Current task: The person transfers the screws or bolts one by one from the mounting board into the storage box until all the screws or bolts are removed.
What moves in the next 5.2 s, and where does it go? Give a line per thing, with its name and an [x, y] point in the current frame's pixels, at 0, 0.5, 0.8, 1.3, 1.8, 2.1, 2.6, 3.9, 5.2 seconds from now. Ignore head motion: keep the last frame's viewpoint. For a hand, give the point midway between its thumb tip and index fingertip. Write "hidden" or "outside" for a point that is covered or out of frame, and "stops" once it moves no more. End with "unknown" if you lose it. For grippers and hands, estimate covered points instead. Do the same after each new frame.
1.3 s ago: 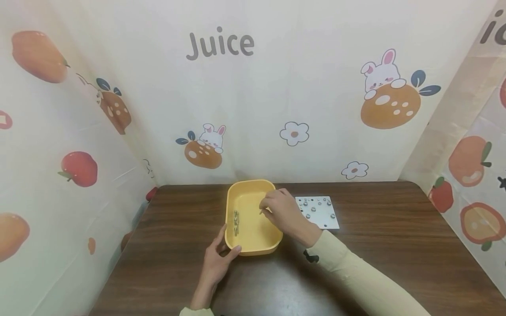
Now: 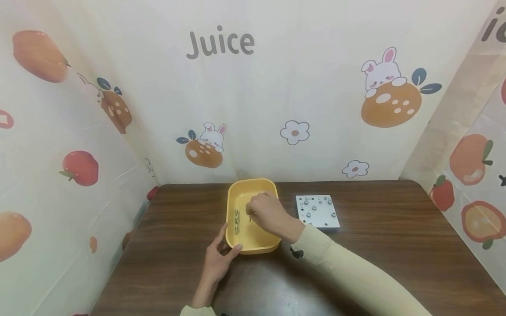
small metal screw: [250, 219] [245, 219] [244, 219] [244, 221] [246, 222] [246, 223] [247, 223] [246, 224] [239, 227]

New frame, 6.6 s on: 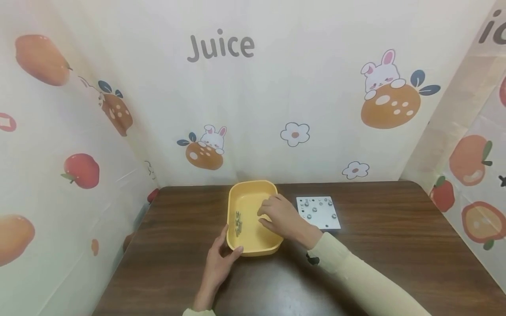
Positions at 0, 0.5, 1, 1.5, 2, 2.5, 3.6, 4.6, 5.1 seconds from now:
right hand: [259, 220] [272, 215] [285, 213] [300, 212] [307, 211] [317, 211] stops

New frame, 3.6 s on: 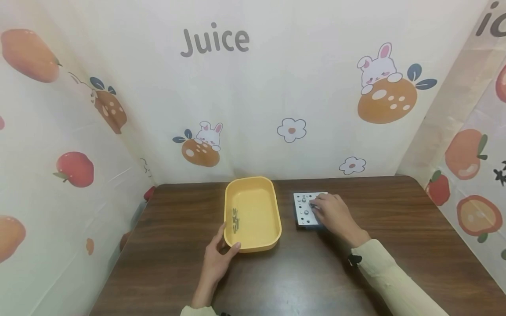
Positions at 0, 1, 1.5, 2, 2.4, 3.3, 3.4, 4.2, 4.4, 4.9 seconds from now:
small metal screw: [312, 205] [312, 204] [312, 204] [311, 203] [311, 200] [286, 208] [284, 208] [275, 207] [272, 207] [267, 209]
right hand: [313, 207] [313, 207] [313, 205] [313, 206] [312, 203] [288, 211] [286, 211] [276, 209] [272, 209] [267, 210]

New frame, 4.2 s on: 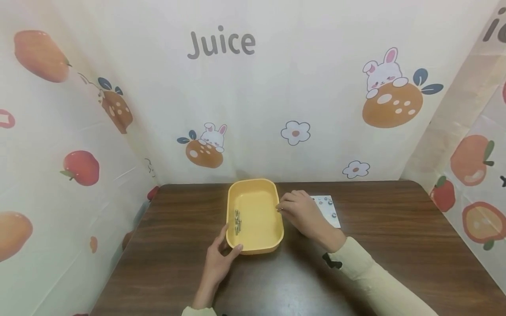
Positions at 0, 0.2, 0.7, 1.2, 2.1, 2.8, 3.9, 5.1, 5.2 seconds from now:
small metal screw: [278, 209] [275, 210] [270, 211] [265, 212] [258, 213] [252, 214] [246, 213] [242, 215] [243, 216]
right hand: [279, 211] [275, 211] [270, 212] [264, 213] [256, 215] [251, 215] [250, 211] [243, 208] [244, 210]

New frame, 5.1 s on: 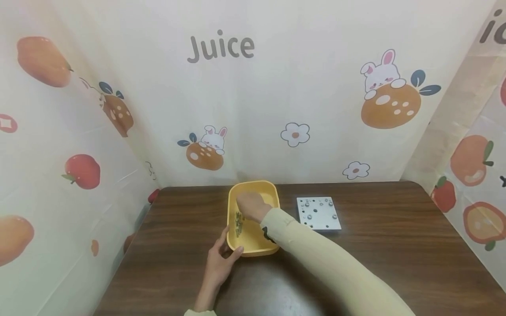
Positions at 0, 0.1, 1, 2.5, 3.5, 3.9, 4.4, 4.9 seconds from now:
right hand: [243, 210] [245, 211] [243, 215] [243, 216] [250, 220] [257, 220] [268, 218] [280, 216]

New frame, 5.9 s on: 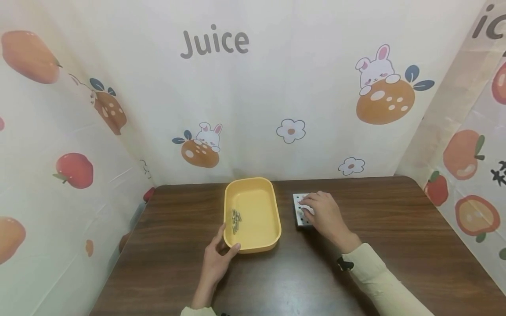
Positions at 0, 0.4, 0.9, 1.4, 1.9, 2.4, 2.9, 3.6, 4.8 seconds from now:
right hand: [303, 208] [310, 206] [314, 203] [319, 203] stops

